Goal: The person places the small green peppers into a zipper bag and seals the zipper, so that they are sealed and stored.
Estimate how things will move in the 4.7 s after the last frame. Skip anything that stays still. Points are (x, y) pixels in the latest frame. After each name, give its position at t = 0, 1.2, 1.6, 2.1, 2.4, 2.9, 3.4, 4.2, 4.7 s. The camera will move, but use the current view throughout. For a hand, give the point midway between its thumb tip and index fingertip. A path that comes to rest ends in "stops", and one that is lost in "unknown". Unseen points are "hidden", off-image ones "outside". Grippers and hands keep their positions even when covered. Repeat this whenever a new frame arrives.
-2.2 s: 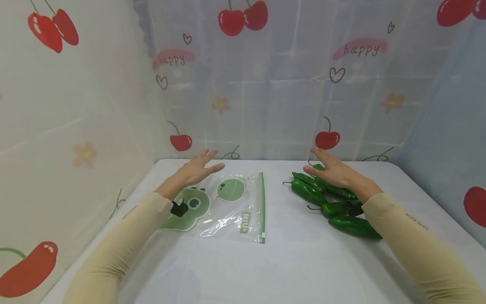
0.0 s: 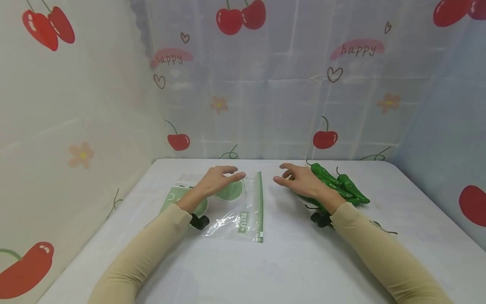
left hand: (243, 172) (257, 181) (260, 184) (262, 190) (261, 192) (262, 193) (258, 194) (254, 188) (251, 191)
right hand: (279, 174) (269, 182) (268, 185) (266, 190) (266, 192) (263, 191) (260, 193) (260, 197) (260, 199)

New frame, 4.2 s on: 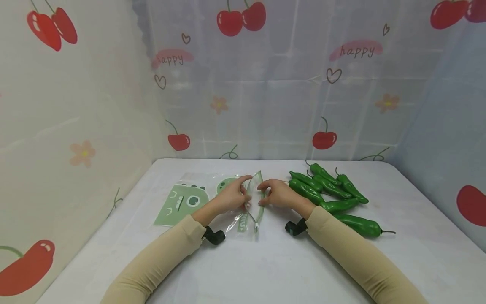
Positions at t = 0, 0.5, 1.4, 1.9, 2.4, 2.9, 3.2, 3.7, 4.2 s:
left hand: (254, 187) (251, 190) (252, 186) (252, 185) (248, 187) (243, 185) (240, 184) stops

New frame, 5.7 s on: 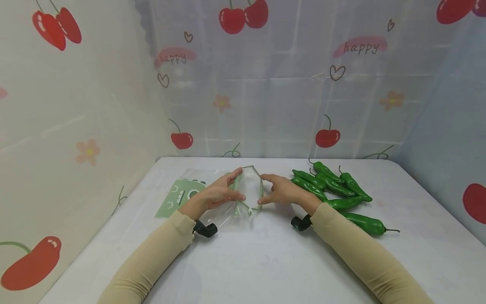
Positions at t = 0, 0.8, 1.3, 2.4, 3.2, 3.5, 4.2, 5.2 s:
right hand: (261, 188) (265, 185) (272, 186) (293, 193) (309, 200) (316, 205) (330, 212) (343, 222)

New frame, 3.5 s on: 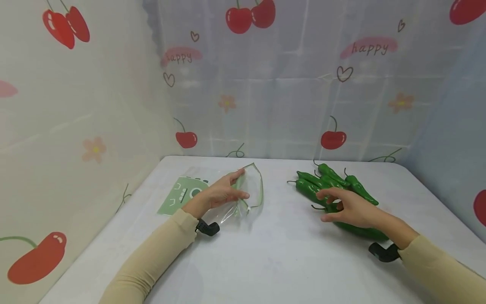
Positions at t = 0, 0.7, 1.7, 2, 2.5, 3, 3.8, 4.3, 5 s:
green pepper: (360, 230) (360, 230) (360, 230) (360, 230) (359, 230) (359, 230) (340, 213) (321, 208) (313, 204)
right hand: (321, 208) (335, 216) (348, 226) (350, 229) (353, 230) (350, 230) (335, 210) (318, 206) (312, 204)

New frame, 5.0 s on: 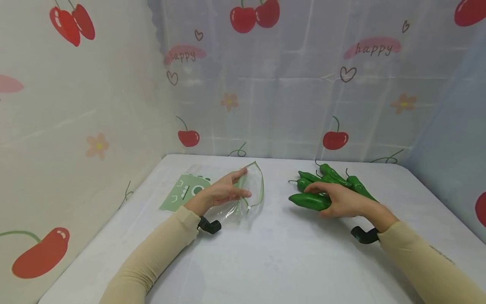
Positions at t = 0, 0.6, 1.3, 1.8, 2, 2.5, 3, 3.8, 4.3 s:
green pepper: (315, 202) (303, 201) (287, 195) (277, 192) (274, 191) (270, 192) (264, 191) (258, 189) (256, 189)
right hand: (313, 204) (302, 201) (287, 195) (277, 193) (276, 193) (275, 193) (273, 191) stops

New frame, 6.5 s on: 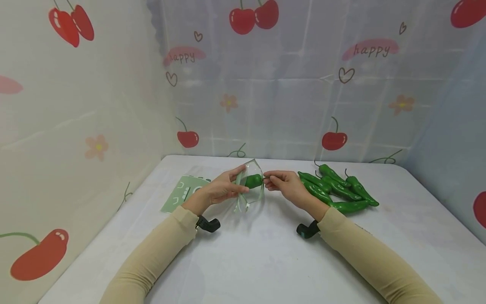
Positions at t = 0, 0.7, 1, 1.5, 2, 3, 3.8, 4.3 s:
green pepper: (248, 182) (241, 181) (239, 182) stops
right hand: (268, 177) (260, 180) (258, 179) (257, 182) (258, 182) (268, 188) (285, 192) (303, 195)

